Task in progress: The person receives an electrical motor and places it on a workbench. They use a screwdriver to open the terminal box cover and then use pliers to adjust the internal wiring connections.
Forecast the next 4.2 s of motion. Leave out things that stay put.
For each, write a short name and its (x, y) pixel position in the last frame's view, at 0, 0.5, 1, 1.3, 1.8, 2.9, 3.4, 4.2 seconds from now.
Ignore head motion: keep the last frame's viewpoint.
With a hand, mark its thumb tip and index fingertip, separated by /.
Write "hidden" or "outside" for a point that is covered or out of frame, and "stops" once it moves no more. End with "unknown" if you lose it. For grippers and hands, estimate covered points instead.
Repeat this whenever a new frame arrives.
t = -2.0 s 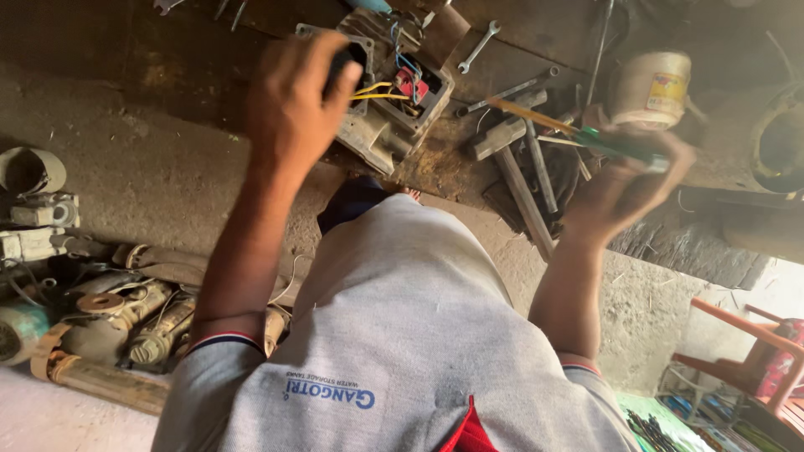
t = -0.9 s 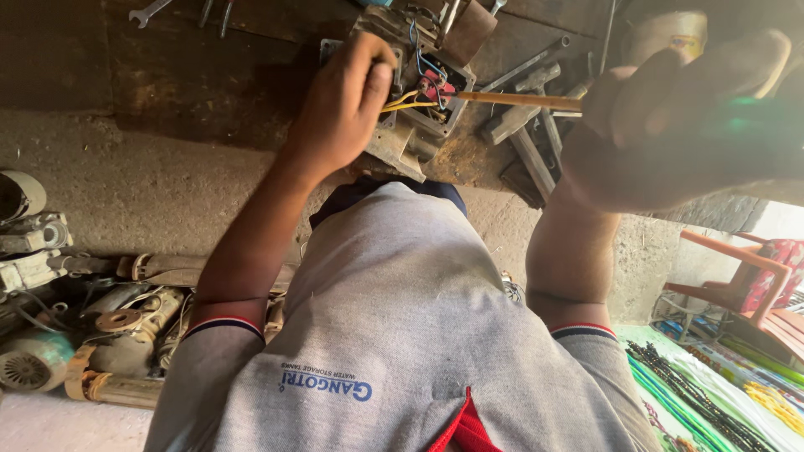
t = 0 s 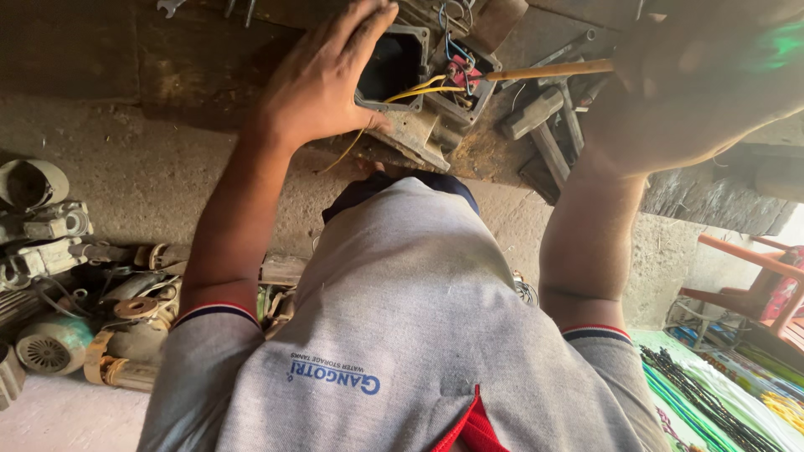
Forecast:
green-handled screwdriver with yellow shaft: (608, 67) (607, 71) (573, 82) (564, 74) (509, 82) hidden (568, 63) (578, 84)
square terminal box cover: (388, 68) (363, 79) (306, 138) (218, 175) (239, 152) (243, 111) (246, 70) (246, 70)
left hand: (393, 130)/outside (361, 129)/(361, 25) (304, 191)/(289, 96) (225, 232)/(210, 138) (241, 203)/(221, 114) (253, 161)/(207, 82) (250, 80)/(176, 14) (449, 86)/(465, 69)
right hand: outside/(782, 2) (792, 45)/outside (722, 43)/outside (688, 36)/outside (604, 90)/(637, 7) unknown

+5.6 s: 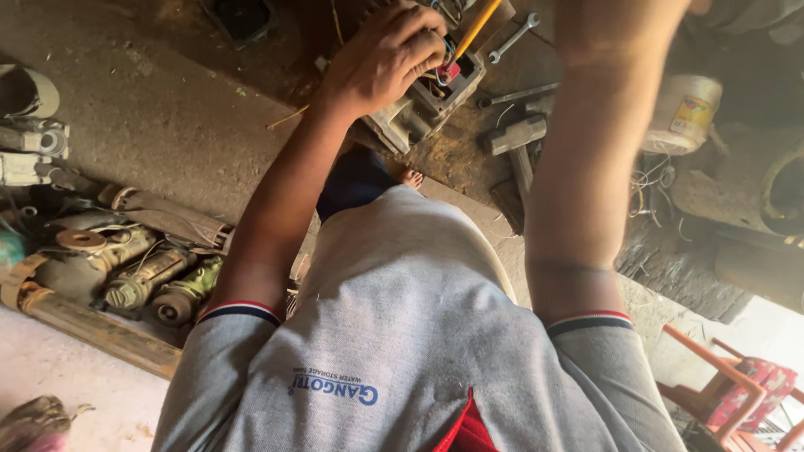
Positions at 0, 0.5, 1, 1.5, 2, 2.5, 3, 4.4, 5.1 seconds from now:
green-handled screwdriver with yellow shaft: hidden hidden (570, 1) (571, 1) (573, 49) (573, 27) (580, 48) (607, 60) (494, 70)
left hand: (444, 61)/(437, 48) (459, 39)/(475, 7) (531, 60)/(516, 19) (528, 77)/(503, 38) (452, 71)/(450, 52) (459, 73)/(464, 58) (461, 72)/(467, 58) (440, 45)/(440, 29) (461, 12)/(458, 14)

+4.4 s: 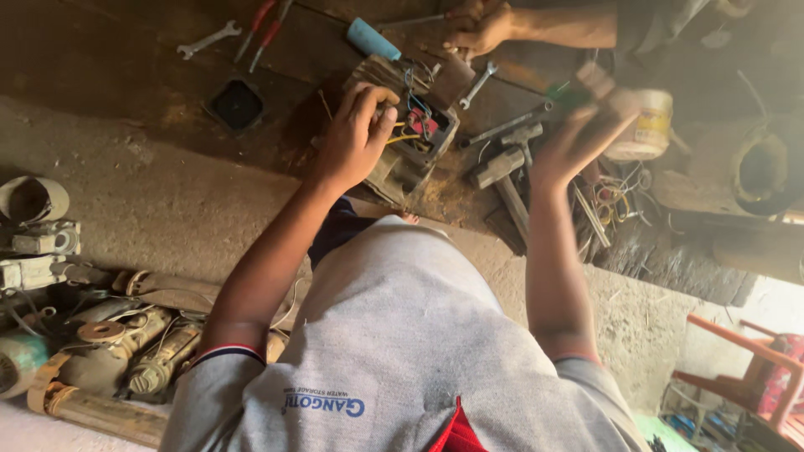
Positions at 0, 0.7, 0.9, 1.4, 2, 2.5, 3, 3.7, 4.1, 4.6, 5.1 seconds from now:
green-handled screwdriver with yellow shaft: (543, 93) (447, 117) (442, 133) stops
long yellow wire: (400, 138) (400, 138) (400, 138) (400, 138) (400, 138) (400, 138) (337, 78) (258, 92) (307, 86) (374, 74) (325, 113)
red terminal block: (422, 123) (422, 123) (422, 123) (419, 109) (418, 109) (418, 100) (409, 83) (404, 80) (407, 81) (408, 103) (408, 103)
left hand: (397, 113)/(394, 100) (409, 81)/(407, 83) (419, 70)/(416, 81) (414, 80)/(396, 76) (421, 97)/(412, 87) (413, 100)/(401, 90) (409, 92)/(396, 86) (395, 76)/(385, 68) (399, 76)/(388, 75) (400, 85)/(390, 84) (401, 105)/(389, 103)
right hand: (581, 107)/(607, 87) (449, 145)/(451, 134) (443, 131)/(450, 112) (438, 105)/(435, 89) (433, 107)/(435, 97) (439, 117)/(445, 103) (406, 109)/(434, 82) (425, 110)/(441, 75) (418, 114)/(430, 101) (529, 99)/(533, 94) (613, 85)/(631, 62)

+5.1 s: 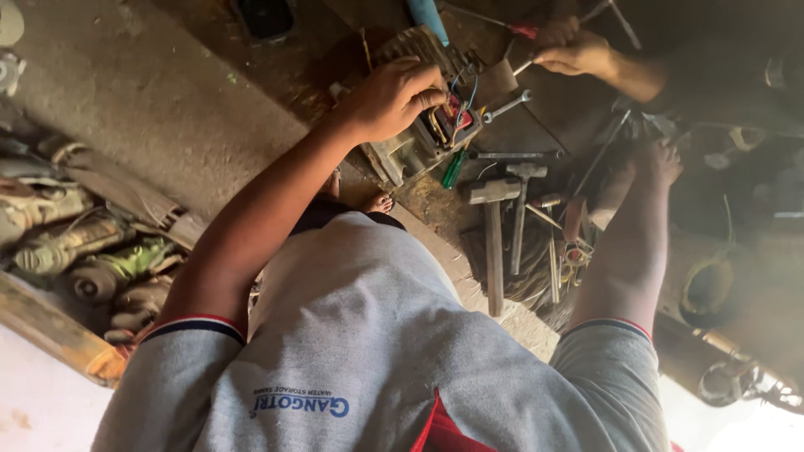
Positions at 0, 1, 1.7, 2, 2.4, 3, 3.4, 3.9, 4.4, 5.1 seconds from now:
dark metal pliers: hidden (689, 207) (464, 158) (464, 154) (465, 151) (472, 168) (463, 152) (454, 144) (463, 152) (454, 129)
long yellow wire: (421, 103) (444, 95) (431, 93) (434, 91) (433, 86) (425, 85) (424, 78) (420, 82) (426, 84) (425, 89)
left hand: (446, 102)/(434, 95) (463, 146)/(438, 89) (438, 129)/(441, 83) (438, 129)/(443, 80) (440, 127)/(444, 79) (440, 96)/(433, 83) (440, 87)/(431, 80) (434, 86)/(432, 76) (440, 97)/(429, 87) (439, 104)/(437, 94)
right hand: (637, 155)/(661, 140) (659, 208)/(646, 201) (460, 192)/(458, 178) (460, 186)/(460, 177) (467, 171)/(463, 162) (466, 187)/(466, 185) (454, 179)/(465, 169) (447, 168)/(456, 162) (452, 180)/(463, 169) (434, 146)/(446, 150)

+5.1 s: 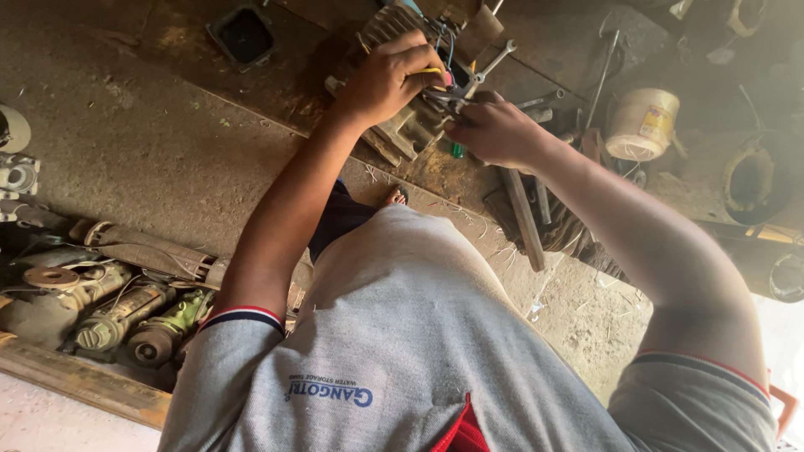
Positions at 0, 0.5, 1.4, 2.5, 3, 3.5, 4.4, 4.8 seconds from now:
dark metal pliers: (462, 105) (465, 118) (465, 124) (455, 120) (501, 115) (475, 90) (475, 111) (492, 100)
long yellow wire: (430, 70) (428, 68) (435, 70) (414, 57) (410, 64) (417, 56) (425, 85) (325, 133)
left hand: (445, 82)/(441, 73) (445, 77)/(437, 66) (440, 69)/(435, 61) (439, 67)/(421, 52) (426, 77)/(432, 51) (425, 65)/(432, 37) (446, 105)/(450, 62) (437, 97)/(459, 43)
right hand: (446, 126)/(457, 129) (459, 133)/(467, 118) (455, 139)/(450, 136) (450, 141)/(451, 138) (490, 137)/(501, 129) (464, 105)/(476, 95) (469, 131)/(475, 123) (478, 126)/(491, 115)

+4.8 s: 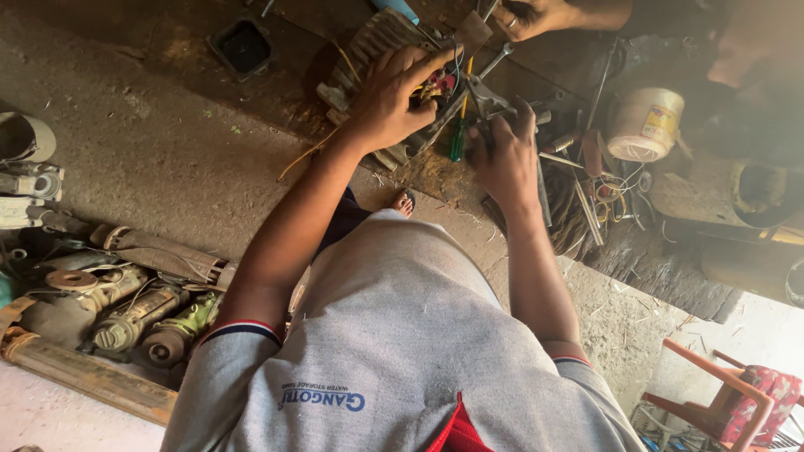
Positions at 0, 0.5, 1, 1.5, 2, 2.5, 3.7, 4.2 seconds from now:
dark metal pliers: (487, 105) (478, 98) (471, 108) (469, 115) (475, 98) (490, 108) (476, 131) (516, 146)
left hand: (432, 105)/(450, 51) (425, 96)/(444, 47) (422, 96)/(444, 52) (421, 97)/(443, 50) (442, 103)/(446, 47) (439, 98)/(447, 44) (443, 108)/(452, 37) (438, 95)/(428, 27)
right hand: (473, 132)/(487, 121) (464, 116)/(480, 102) (466, 120)/(480, 114) (463, 123)/(474, 119) (462, 124)/(475, 114) (483, 117)/(471, 123) (466, 138)/(460, 152) (503, 155)/(512, 160)

